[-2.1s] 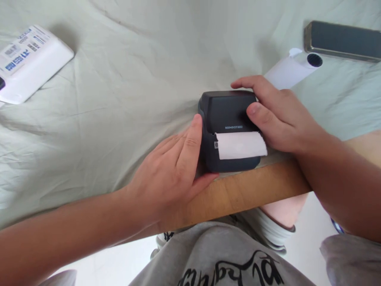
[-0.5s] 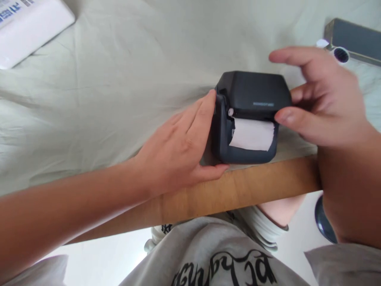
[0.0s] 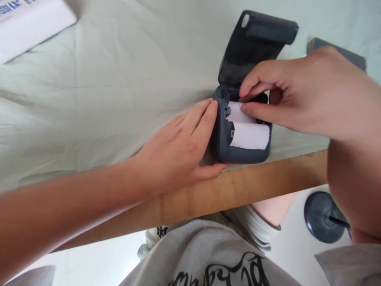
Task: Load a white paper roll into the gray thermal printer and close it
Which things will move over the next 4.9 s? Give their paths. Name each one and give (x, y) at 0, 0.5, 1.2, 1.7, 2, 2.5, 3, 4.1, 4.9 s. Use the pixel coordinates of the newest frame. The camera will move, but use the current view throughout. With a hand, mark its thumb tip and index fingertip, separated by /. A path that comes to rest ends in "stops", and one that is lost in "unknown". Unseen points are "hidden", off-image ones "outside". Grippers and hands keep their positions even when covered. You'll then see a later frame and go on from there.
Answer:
white paper roll with narrow core: (245, 119) (259, 106) (278, 88) stops
white paper roll with wide core: (314, 69) (314, 69) (314, 69) (299, 74) (292, 76) (270, 77) (288, 85) (316, 70) (267, 87)

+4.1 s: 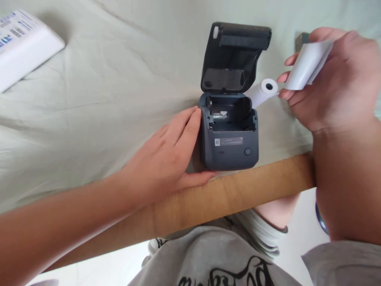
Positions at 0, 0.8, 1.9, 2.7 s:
white paper roll with wide core: (307, 66) (249, 94) (234, 136) (236, 144)
left hand: (218, 176)/(210, 111) (215, 174)/(212, 110) (207, 169)/(226, 147) (206, 169)/(222, 125)
right hand: (310, 56)/(305, 41) (243, 113)/(252, 94) unknown

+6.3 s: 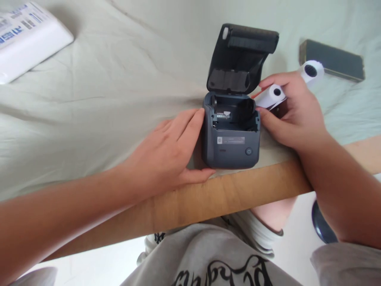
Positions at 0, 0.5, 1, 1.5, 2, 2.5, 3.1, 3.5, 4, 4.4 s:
white paper roll with narrow core: (270, 97) (276, 86) (234, 122) (232, 132) (236, 143) stops
left hand: (215, 169)/(212, 114) (212, 167)/(209, 113) (209, 166)/(230, 119) (203, 164)/(220, 147) (212, 167)/(223, 117) (208, 165)/(220, 114) (211, 167)/(215, 114) (207, 168)/(210, 116) (210, 165)/(214, 116) (219, 170)/(207, 131)
right hand: (252, 112)/(254, 85) (259, 105)/(258, 83) (235, 129)/(234, 126) (265, 90)/(259, 47) (239, 122)/(228, 92) (241, 121)/(227, 91) (253, 103)/(229, 92) (244, 119)/(228, 90) (252, 110)/(232, 89) (255, 114)/(233, 88)

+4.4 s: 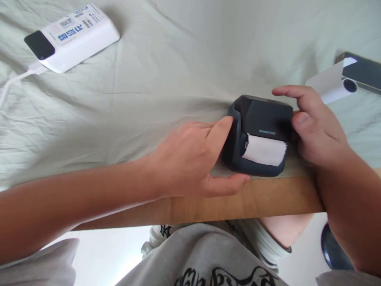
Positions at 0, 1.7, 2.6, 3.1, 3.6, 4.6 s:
gray thermal printer: (260, 135) (257, 136) (249, 139) (256, 137) (253, 138) (252, 138)
white paper roll with narrow core: (265, 150) (265, 134) (266, 134) (262, 134) (259, 135) (256, 135)
left hand: (241, 173)/(230, 133) (213, 147)/(230, 130) (224, 119)/(195, 128) (238, 127)/(200, 118) (215, 125)/(199, 124) (223, 127)/(198, 120)
right hand: (288, 122)/(264, 94) (268, 110)/(266, 119) (267, 112)/(268, 122) (265, 114)/(266, 122) (264, 116)/(268, 124) (264, 118)/(268, 124)

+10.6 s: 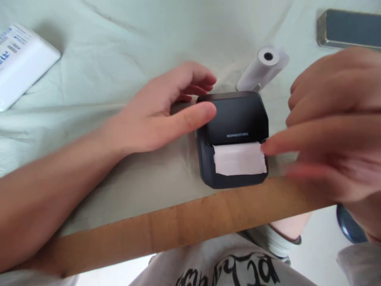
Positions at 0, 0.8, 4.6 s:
left hand: (229, 101)/(214, 89) (212, 137)/(209, 107) (198, 137)/(220, 88)

